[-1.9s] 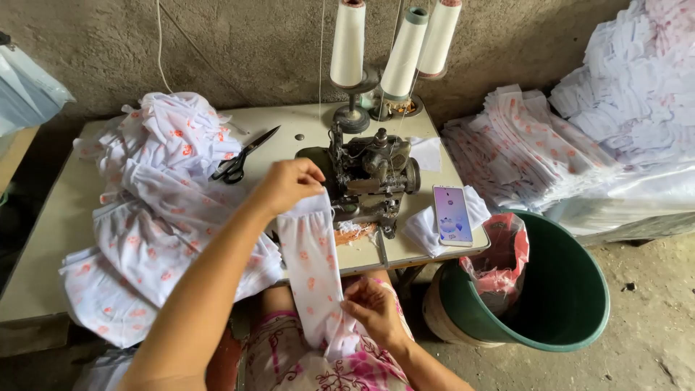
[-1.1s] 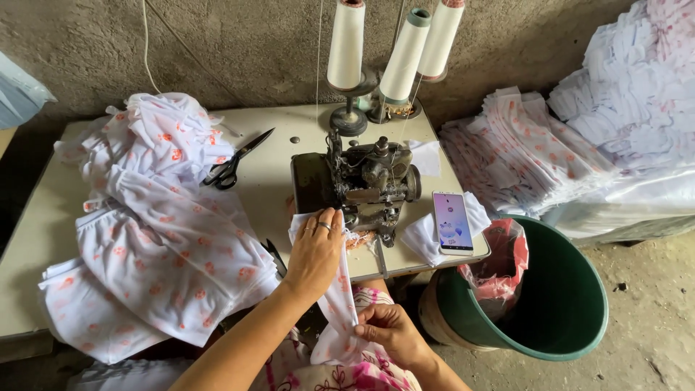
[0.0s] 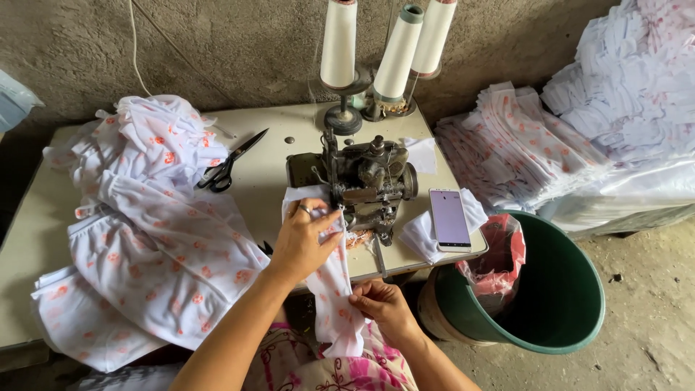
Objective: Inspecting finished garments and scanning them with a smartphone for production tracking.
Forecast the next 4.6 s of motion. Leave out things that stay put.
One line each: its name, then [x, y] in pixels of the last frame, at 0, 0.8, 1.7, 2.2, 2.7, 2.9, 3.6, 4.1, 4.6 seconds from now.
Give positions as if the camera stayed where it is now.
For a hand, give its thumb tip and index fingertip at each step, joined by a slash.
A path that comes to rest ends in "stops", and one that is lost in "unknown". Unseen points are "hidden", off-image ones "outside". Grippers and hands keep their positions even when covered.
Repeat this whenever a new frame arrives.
white baby pants with orange print: [329, 272] [322, 253] [315, 225] [317, 231] [320, 231] [319, 234] [319, 233] [323, 235] [324, 251]
black smartphone: hidden hidden outside outside outside [33, 377] [252, 187] [252, 193] [252, 193]
left hand: [342, 239]/[338, 213] [342, 232]/[343, 219] [192, 347]/[169, 339] unknown
right hand: [352, 297]/[354, 297] [345, 251]/[346, 254] [337, 279]/[340, 269] [339, 286]/[341, 270] [340, 286]/[344, 267] [339, 288]/[341, 268] [341, 288]/[346, 273] [357, 309]/[370, 312] [402, 296]/[405, 297]

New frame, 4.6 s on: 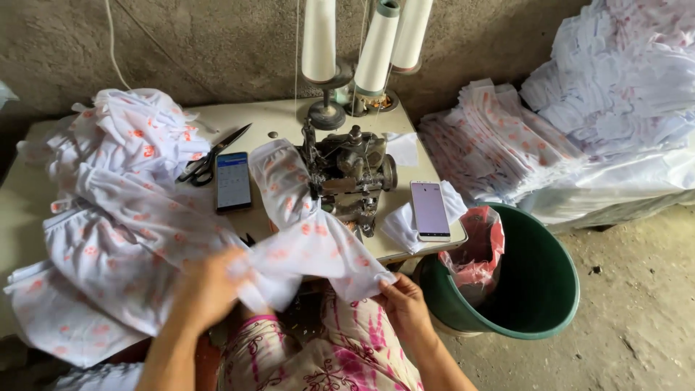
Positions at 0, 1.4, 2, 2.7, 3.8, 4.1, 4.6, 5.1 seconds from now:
white baby pants with orange print: [304, 239] [300, 236] [304, 240] [301, 231] [303, 233] [298, 231] [296, 219] [296, 214]
left hand: [249, 275]/[246, 253] [358, 332]/[356, 321] [335, 319]/[331, 314] [299, 232]/[255, 226] [309, 236]/[302, 264] [296, 223]/[292, 224] [327, 224]/[321, 206] [321, 222]/[322, 205]
right hand: [382, 283]/[385, 284] [359, 326]/[362, 329] [365, 321]/[366, 323] [361, 316]/[359, 316] [402, 293]/[404, 294] [387, 300]/[392, 301] [376, 308]/[385, 312] [339, 306]/[337, 309]

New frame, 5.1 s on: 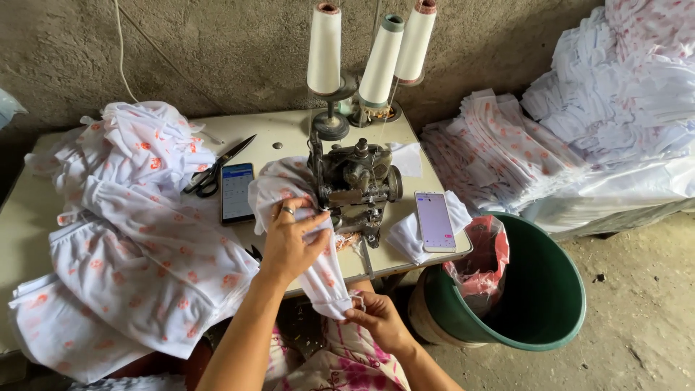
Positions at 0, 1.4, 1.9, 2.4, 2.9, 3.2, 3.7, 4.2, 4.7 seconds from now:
white baby pants with orange print: [302, 223] [290, 213] [293, 211] [290, 205] [291, 206] [289, 208] [293, 212] stops
left hand: [327, 230]/[327, 213] [243, 232]/[235, 212] [275, 247]/[254, 220] [330, 255]/[335, 237] [331, 254]/[336, 237] [327, 265]/[330, 244] [331, 273]/[332, 267] [326, 274]/[333, 262] [330, 278]/[330, 267]
right hand: [345, 314]/[343, 318] [327, 275]/[329, 279] [333, 272]/[340, 283] [449, 242]/[455, 238] [448, 237]/[450, 244] [471, 239]/[468, 242] [336, 261]/[329, 266] [341, 274]/[334, 263] [338, 273]/[335, 271]

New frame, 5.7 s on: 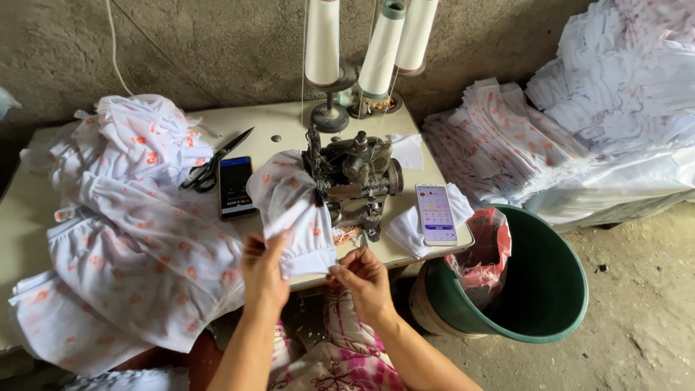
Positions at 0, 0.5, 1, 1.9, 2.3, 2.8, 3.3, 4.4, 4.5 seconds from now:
white baby pants with orange print: [293, 212] [289, 201] [283, 193] [272, 182] [274, 184] [277, 187] [288, 198] [293, 253] [298, 261]
left hand: [283, 237]/[274, 241] [329, 231]/[323, 209] [321, 231]/[327, 218] [317, 215]/[319, 209] [320, 216]/[323, 210] [309, 194]/[311, 188] [292, 165]/[289, 158] [292, 267]/[282, 252] [317, 278]/[308, 261]
right hand: [335, 270]/[342, 266] [330, 270]/[332, 266] [323, 247]/[326, 245] [437, 202]/[461, 191] [433, 203]/[455, 197] [449, 191]/[480, 190] [328, 233]/[319, 212] [324, 235]/[337, 245] [331, 234]/[342, 244]

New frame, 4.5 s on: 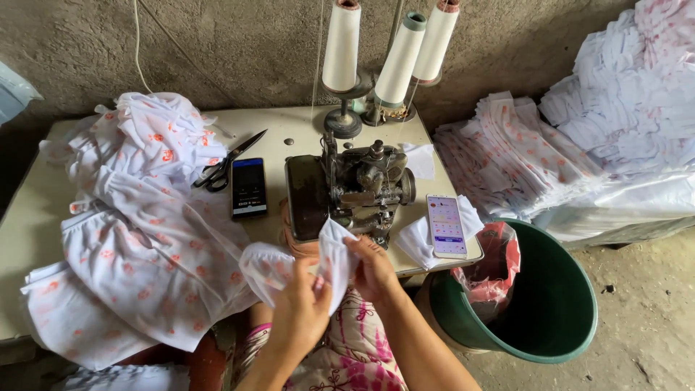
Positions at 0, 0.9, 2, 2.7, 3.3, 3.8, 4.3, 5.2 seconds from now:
white baby pants with orange print: [309, 266] [311, 317] [242, 377] [216, 381] outside [201, 372] [16, 224] [148, 258]
left hand: [328, 284]/[320, 267] [285, 315]/[301, 327] [246, 358]/[221, 336] [231, 350]/[204, 333] [187, 375]/[202, 357] [180, 348]/[186, 330] outside [167, 357]/[177, 343]
right hand: [344, 241]/[354, 252] [358, 233]/[323, 220] [239, 371]/[220, 339] [240, 345]/[226, 339] outside/[186, 379] [189, 343]/[182, 328] [136, 101]/[117, 97] [296, 287]/[288, 277]

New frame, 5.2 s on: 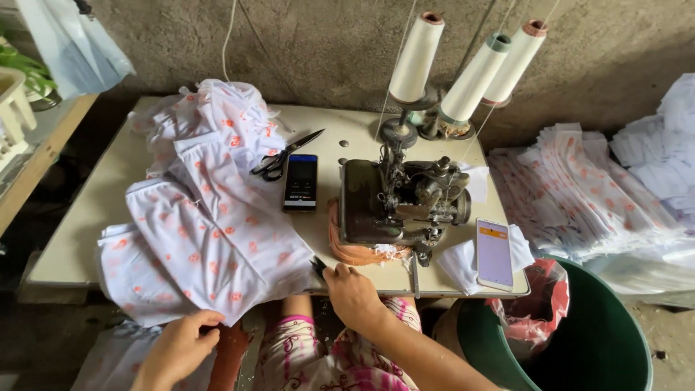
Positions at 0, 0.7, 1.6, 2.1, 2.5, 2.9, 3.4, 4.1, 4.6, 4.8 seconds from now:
white baby pants with orange print: [217, 234] [228, 222] stops
small black thread snips: [320, 267] [373, 268] stops
white baby pants with orange print: [233, 112] [244, 102] [220, 185] [198, 257] [342, 329] [395, 326] [424, 368] [453, 377] outside outside
left hand: [215, 328]/[224, 316] [253, 127]/[235, 126] unknown
right hand: [338, 286]/[332, 275] [389, 283]/[387, 274] [520, 229]/[526, 233] [499, 223]/[510, 233] [528, 218]/[530, 233] [395, 357]/[412, 304] [404, 346]/[411, 286] [394, 315]/[398, 293] [398, 304]/[387, 287] [400, 308]/[403, 305]

